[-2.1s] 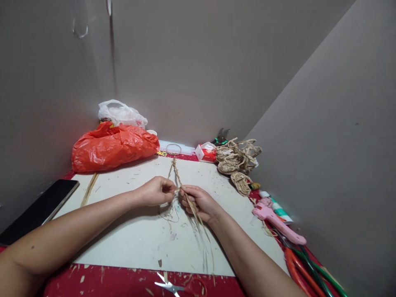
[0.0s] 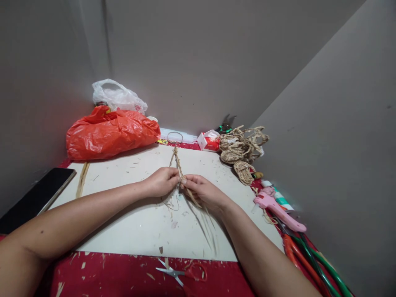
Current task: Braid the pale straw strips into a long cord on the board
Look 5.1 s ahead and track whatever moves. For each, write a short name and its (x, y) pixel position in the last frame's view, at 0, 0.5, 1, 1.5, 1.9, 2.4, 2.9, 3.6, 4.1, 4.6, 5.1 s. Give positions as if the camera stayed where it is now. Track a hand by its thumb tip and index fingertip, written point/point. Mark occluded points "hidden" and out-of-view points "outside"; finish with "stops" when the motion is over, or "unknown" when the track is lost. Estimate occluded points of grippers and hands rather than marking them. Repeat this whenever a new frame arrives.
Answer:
left hand: (181, 179)/(178, 186) (180, 183)/(176, 185) (184, 180)/(177, 185) (183, 180)/(179, 184) (179, 179)/(178, 186) (176, 181)/(176, 188) (180, 192)/(180, 193) (178, 180)/(176, 188) (179, 184)/(177, 189) (178, 184)/(171, 187) (183, 184)/(177, 189)
right hand: (181, 180)/(184, 187) (184, 185)/(188, 194) (176, 191)/(178, 200) (184, 172)/(184, 183) (179, 178)/(187, 188) (177, 180)/(186, 189) (177, 183)/(186, 189) (178, 184)/(180, 192) (181, 186)/(183, 194) unknown

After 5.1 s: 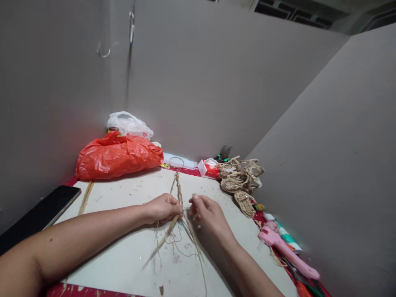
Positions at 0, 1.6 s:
left hand: (186, 211)/(180, 216) (174, 208)/(174, 215)
right hand: (191, 196)/(191, 209) (179, 213)/(185, 215)

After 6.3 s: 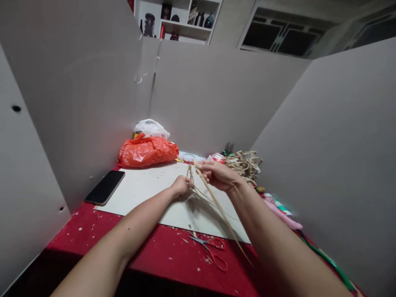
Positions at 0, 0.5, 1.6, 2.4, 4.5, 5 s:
wide pale straw strip: (218, 206) (195, 227) (199, 227) (193, 221) (204, 225) (212, 206)
right hand: (196, 166)/(199, 167) (194, 194)/(199, 196) (196, 191)/(196, 194) (195, 186)/(197, 193) unknown

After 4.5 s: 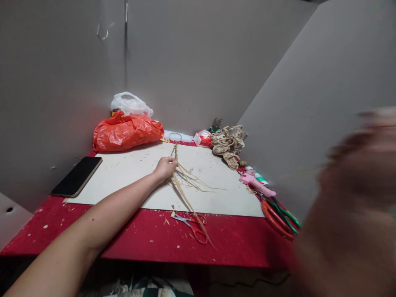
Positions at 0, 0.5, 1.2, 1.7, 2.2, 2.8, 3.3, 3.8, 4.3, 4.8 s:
wide pale straw strip: (187, 203) (194, 185) (124, 165) stops

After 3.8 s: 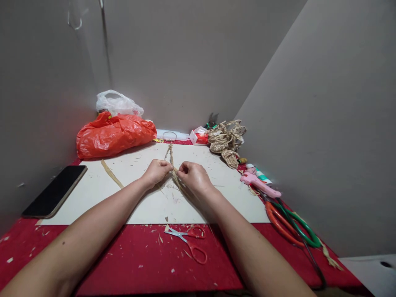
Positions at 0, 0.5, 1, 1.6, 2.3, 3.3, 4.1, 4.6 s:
left hand: (175, 167)/(172, 173) (175, 167)/(171, 171) (173, 169)/(171, 174) (172, 166)/(170, 169) (172, 166)/(173, 171) (169, 174)/(168, 172) unknown
right hand: (179, 172)/(180, 174) (176, 173)/(178, 179) (171, 173)/(170, 181) (176, 158)/(177, 170) (171, 165)/(176, 172) (169, 168)/(179, 174) (172, 173)/(178, 174) (174, 174)/(178, 176)

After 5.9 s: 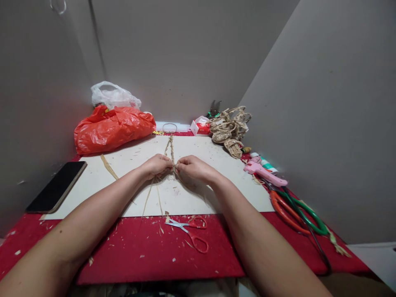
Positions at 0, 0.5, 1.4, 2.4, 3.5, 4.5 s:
right hand: (178, 167)/(178, 173) (168, 184)/(173, 191) (171, 161)/(181, 170) (170, 168)/(177, 168) (174, 169)/(177, 174) (169, 182)/(179, 190)

